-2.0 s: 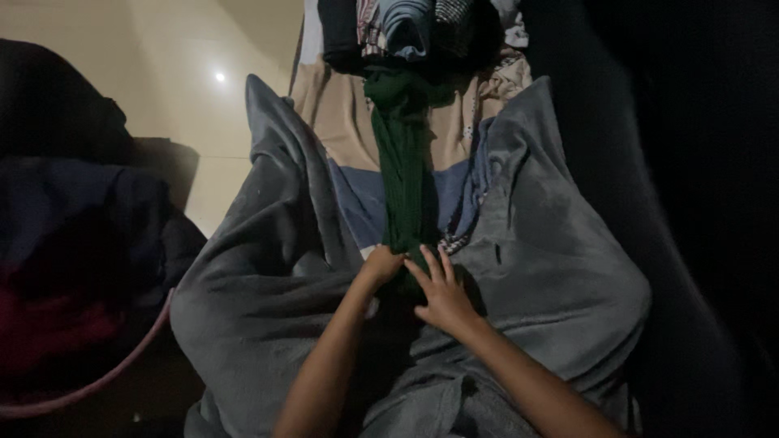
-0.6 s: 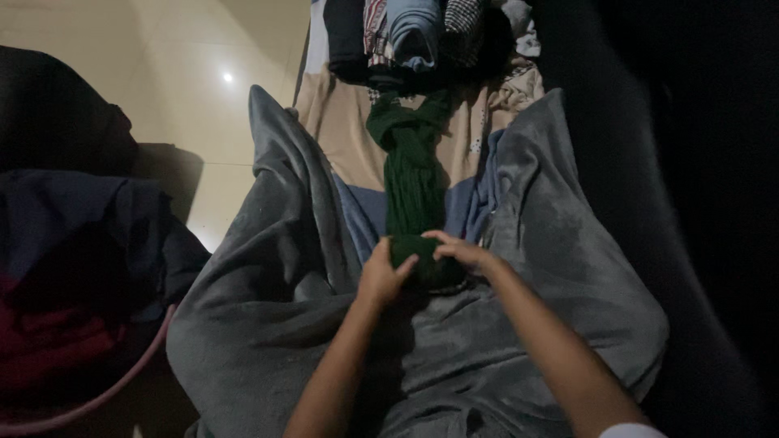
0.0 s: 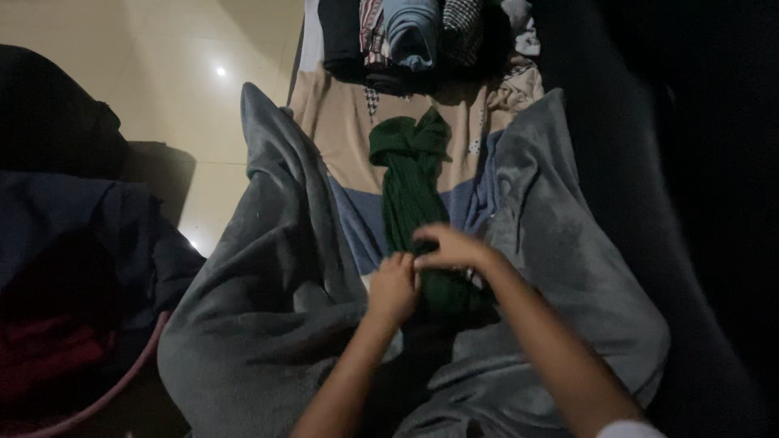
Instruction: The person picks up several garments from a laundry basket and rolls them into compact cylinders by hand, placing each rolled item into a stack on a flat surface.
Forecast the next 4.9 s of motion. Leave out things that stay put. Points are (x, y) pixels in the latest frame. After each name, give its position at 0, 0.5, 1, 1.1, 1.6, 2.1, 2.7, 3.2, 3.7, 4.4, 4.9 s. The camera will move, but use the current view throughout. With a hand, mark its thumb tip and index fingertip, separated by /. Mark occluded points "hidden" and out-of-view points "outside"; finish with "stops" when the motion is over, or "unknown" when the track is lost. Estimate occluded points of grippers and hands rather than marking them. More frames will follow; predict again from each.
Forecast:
dark green garment: (420, 219) (410, 231) (423, 233) (424, 236) (427, 228) (419, 232) (414, 220) (415, 220) (427, 236) (420, 233) (414, 221)
left hand: (417, 271)/(406, 260) (418, 281)/(410, 277) (416, 281)/(408, 275) (416, 282)/(409, 275) (416, 284)/(408, 276) (411, 276)/(404, 278) (399, 267)/(390, 250) (405, 249)/(391, 245) (429, 284)/(396, 245) (408, 245)/(390, 225) (405, 213)/(383, 217)
right hand: (419, 270)/(414, 232) (385, 142)/(392, 128) (428, 153)/(434, 137) (411, 178)/(415, 159) (486, 109)/(495, 98) (402, 182)/(408, 161) (430, 297)/(421, 255) (421, 302)/(417, 251) (438, 282)/(415, 261) (427, 262)/(421, 218) (420, 226)/(434, 201)

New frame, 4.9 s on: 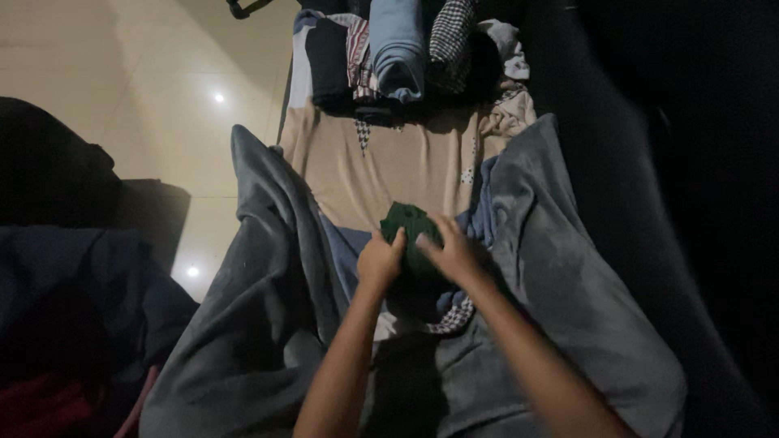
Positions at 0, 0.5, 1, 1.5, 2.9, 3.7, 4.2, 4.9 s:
dark green garment: (411, 241) (420, 242) (443, 206) (517, 74) (544, 78) stops
navy blue pants: (75, 286) (75, 286) (75, 286) (75, 286) (75, 286) (113, 275) (91, 274) (266, 294)
left hand: (403, 229)/(381, 233) (399, 266)/(377, 261) (439, 225)/(408, 212) (448, 167)/(440, 159) (335, 305)/(333, 281) (165, 301)/(104, 288) (136, 271)/(125, 263) (267, 407)/(273, 404)
right hand: (419, 241)/(432, 215) (427, 241)/(437, 224) (456, 238)/(464, 232) (518, 85)/(551, 89) (419, 294)/(411, 272) (173, 356)/(177, 326) (177, 332)/(181, 318) (258, 272)/(253, 265)

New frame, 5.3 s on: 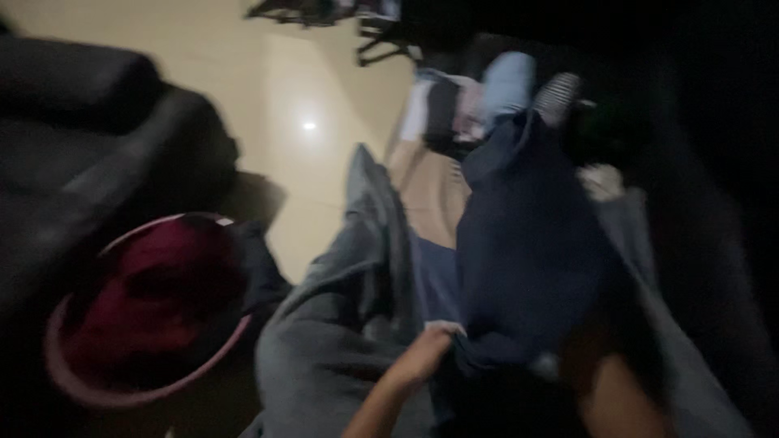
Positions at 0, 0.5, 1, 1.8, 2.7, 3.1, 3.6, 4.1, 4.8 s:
navy blue pants: (529, 249) (543, 288) (525, 280) (553, 288) (529, 321) (504, 278) (458, 324) (457, 317) (504, 339)
left hand: (453, 340)/(465, 347) (460, 319)/(462, 320) (513, 287)/(497, 271) (537, 292)/(535, 284) (499, 254)/(490, 250) (455, 221)/(477, 213) (408, 245)/(426, 241) (376, 261)/(385, 263) (505, 320)/(480, 283)
right hand: (517, 258)/(498, 252) (598, 308)/(565, 302) (546, 314)/(536, 316) (520, 316)/(489, 312) (575, 330)/(585, 327) (539, 231)/(529, 214) (481, 269)/(467, 257) (499, 249)/(503, 233) (558, 265)/(549, 255)

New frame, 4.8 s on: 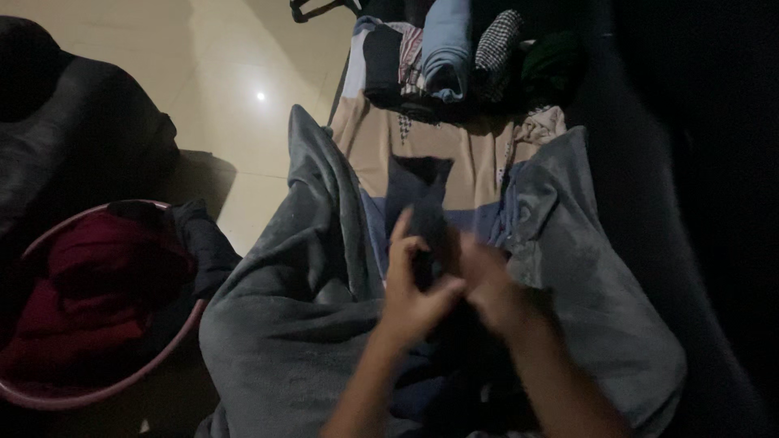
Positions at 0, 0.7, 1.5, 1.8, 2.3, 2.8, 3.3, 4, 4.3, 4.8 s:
navy blue pants: (441, 310) (456, 274) (485, 194) (528, 91) (433, 245) (443, 256) (432, 229) (433, 241) (433, 251) (445, 246)
left hand: (448, 289)/(420, 255) (418, 257)/(407, 232) (475, 143)/(483, 148) (475, 156)/(507, 122) (397, 328)/(410, 306) (408, 376)/(416, 357) (386, 308)/(383, 278) (416, 313)/(393, 271) (420, 338)/(403, 302) (429, 355)/(419, 327)
right hand: (497, 228)/(491, 219) (493, 222)/(500, 206) (470, 280)/(464, 272) (492, 255)/(491, 231) (490, 329)/(483, 282) (479, 412)/(474, 358) (486, 324)/(495, 306) (459, 228)/(460, 220) (437, 188)/(442, 194) (464, 155)/(472, 145)

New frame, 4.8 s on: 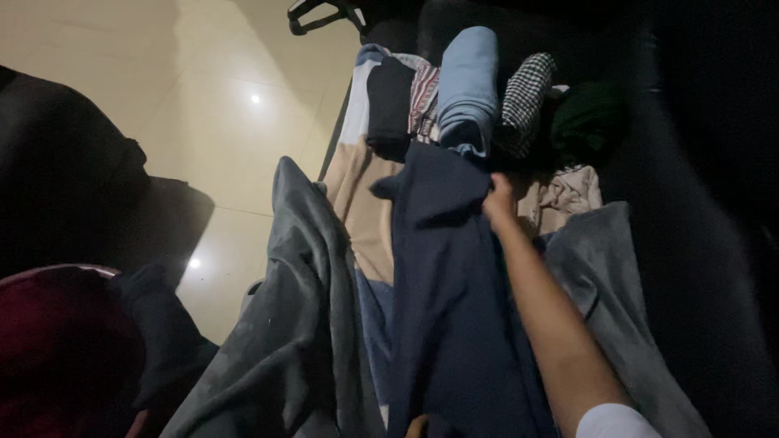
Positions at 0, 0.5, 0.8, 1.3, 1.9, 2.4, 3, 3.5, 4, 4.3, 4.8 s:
navy blue pants: (453, 298) (454, 287) (462, 284) (451, 292) (473, 283) (456, 305) (470, 323) (471, 303) (472, 302) (471, 299) (469, 311)
left hand: (434, 429)/(420, 391) (430, 425)/(422, 394) (427, 422)/(425, 395) (421, 424)/(419, 397) outside/(427, 404) (415, 386)/(410, 374) outside/(444, 405) (415, 362)/(404, 348) (426, 364)/(418, 345) (418, 332)/(398, 336) (444, 367)/(417, 336)
right hand: (477, 191)/(486, 180) (514, 162)/(503, 181) (533, 131)/(536, 111) (438, 167)/(449, 165) (552, 139)/(569, 125) outside/(469, 389) (481, 404)/(478, 400) outside/(463, 391) (491, 376)/(477, 357) (481, 407)/(466, 357) (473, 348)/(462, 338)

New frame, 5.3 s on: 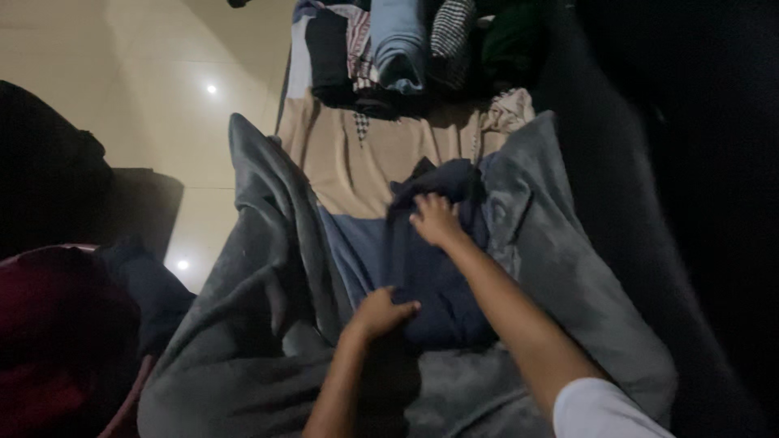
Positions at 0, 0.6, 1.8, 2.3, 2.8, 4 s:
navy blue pants: (433, 265) (429, 265) (423, 259) (426, 269) (415, 275) (442, 211)
left hand: (415, 309)/(393, 292) (406, 288)/(382, 285) (385, 278)/(362, 274) (398, 292)/(374, 264) (374, 263)/(362, 277) (429, 229)/(421, 226)
right hand: (414, 219)/(418, 197) (418, 249)/(418, 227) (415, 317)/(409, 271) (423, 284)/(430, 265) (432, 282)/(414, 256) (448, 252)/(457, 234)

